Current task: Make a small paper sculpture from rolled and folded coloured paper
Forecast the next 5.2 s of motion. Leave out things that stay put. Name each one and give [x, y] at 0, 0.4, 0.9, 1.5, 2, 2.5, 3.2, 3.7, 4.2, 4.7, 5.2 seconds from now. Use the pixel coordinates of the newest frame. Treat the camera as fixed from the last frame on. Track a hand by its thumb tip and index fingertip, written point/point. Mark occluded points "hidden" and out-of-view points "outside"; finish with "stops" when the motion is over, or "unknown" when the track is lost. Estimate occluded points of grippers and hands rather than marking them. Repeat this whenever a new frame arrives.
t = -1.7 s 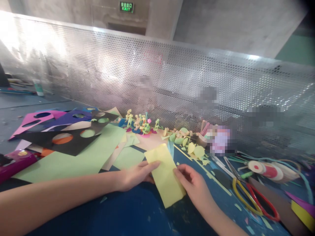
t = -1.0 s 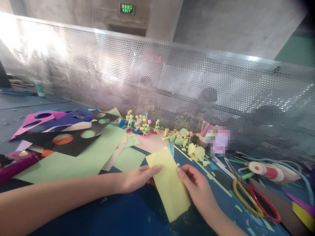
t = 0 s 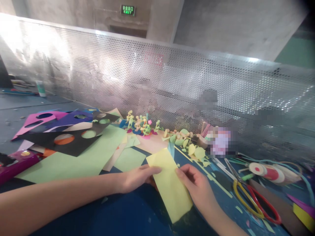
pale yellow paper sheet: [170, 185] [174, 203] [176, 213] [172, 225] [166, 200] [171, 185] [172, 183] [173, 208] [173, 180] [171, 163] [179, 169]
left hand: [162, 169]/[171, 173] [162, 157]/[166, 163] [165, 178]/[163, 181] [166, 194]/[166, 194] [164, 176]/[164, 180] [161, 166]/[158, 172] [161, 164]/[161, 165] [166, 180]/[167, 184] [161, 164]/[161, 169] [156, 156]/[156, 156] [165, 183]/[168, 168]
right hand: [178, 170]/[180, 178] [174, 179]/[178, 186] [174, 185]/[177, 191] [170, 197]/[174, 201] [180, 182]/[183, 186] [187, 171]/[188, 177] [187, 169]/[187, 173] [176, 185]/[174, 188] [190, 161]/[190, 168] [178, 178]/[173, 168] [173, 177]/[172, 177]

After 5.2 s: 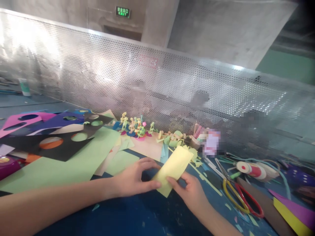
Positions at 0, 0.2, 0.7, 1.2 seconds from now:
pale yellow paper sheet: [173, 170] [174, 175] [162, 173] [170, 179]
left hand: [160, 185]/[163, 170] [161, 203]/[165, 164] [153, 169]/[161, 166] [142, 148]/[151, 151]
right hand: [168, 179]/[167, 179] [165, 189]/[160, 183] [170, 185]/[166, 181] [180, 171]/[175, 166]

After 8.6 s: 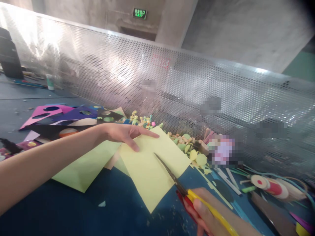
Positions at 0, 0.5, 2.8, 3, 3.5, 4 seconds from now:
pale yellow paper sheet: [154, 167] [155, 173] [154, 184] [155, 184] [154, 185] [152, 189]
red and yellow scissors: [188, 196] [187, 201] [184, 202] [184, 202] [183, 202] [181, 203]
left hand: [139, 152]/[159, 138] [138, 158]/[160, 143] [141, 173]/[169, 150] [141, 173]/[170, 149] [141, 169]/[167, 146] [143, 182]/[168, 155]
right hand: [190, 201]/[185, 213] [186, 215]/[178, 209] [179, 213]/[171, 200] [178, 217]/[171, 204] [181, 211]/[177, 218] [185, 212]/[184, 228]

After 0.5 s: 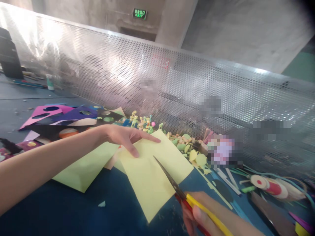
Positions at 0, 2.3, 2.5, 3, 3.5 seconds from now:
pale yellow paper sheet: [155, 173] [154, 184] [155, 184] [154, 185] [152, 189]
left hand: [138, 158]/[160, 143] [141, 173]/[169, 150] [141, 173]/[170, 149] [141, 169]/[167, 146] [143, 182]/[168, 155]
right hand: [186, 215]/[178, 209] [179, 213]/[171, 200] [178, 217]/[171, 204] [180, 211]/[177, 218] [185, 212]/[183, 228]

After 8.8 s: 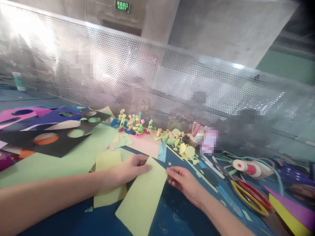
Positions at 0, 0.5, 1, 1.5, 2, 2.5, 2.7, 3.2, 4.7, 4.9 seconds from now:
left hand: [153, 166]/[154, 172] [153, 165]/[154, 170] [151, 160]/[153, 169] [154, 166]/[154, 170] [153, 167]/[154, 171] [153, 167]/[153, 171] [153, 167]/[153, 172] [152, 167]/[153, 172] [154, 167]/[154, 171] [154, 168]/[153, 172]
right hand: [166, 170]/[166, 175] [165, 174]/[167, 179] [167, 172]/[165, 176] [166, 179]/[169, 182] [170, 172]/[167, 180] [169, 174]/[169, 180] [171, 171]/[170, 178] [169, 173]/[168, 178] [170, 173]/[173, 174] [169, 173]/[174, 174]

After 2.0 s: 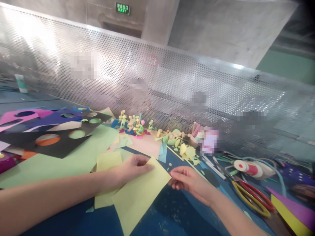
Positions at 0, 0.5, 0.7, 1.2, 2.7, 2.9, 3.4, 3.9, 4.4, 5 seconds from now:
pale yellow paper sheet: [141, 194] [141, 194] [142, 195] [142, 194] [149, 195] [149, 195] [149, 200] [168, 176] [189, 140] [192, 149]
left hand: [154, 167]/[155, 172] [154, 167]/[154, 172] [153, 167]/[154, 172] [153, 167]/[153, 172] [155, 168]/[154, 172] [155, 169]/[154, 172] [160, 165]/[162, 158] [194, 155]/[192, 157] [201, 103]/[196, 111] [199, 109]/[196, 114]
right hand: [170, 172]/[168, 180] [170, 174]/[170, 180] [171, 171]/[170, 178] [170, 173]/[169, 179] [170, 174]/[174, 174] [170, 174]/[175, 175] [171, 179]/[176, 177] [189, 160]/[193, 159] [205, 104]/[195, 109] [204, 113]/[202, 117]

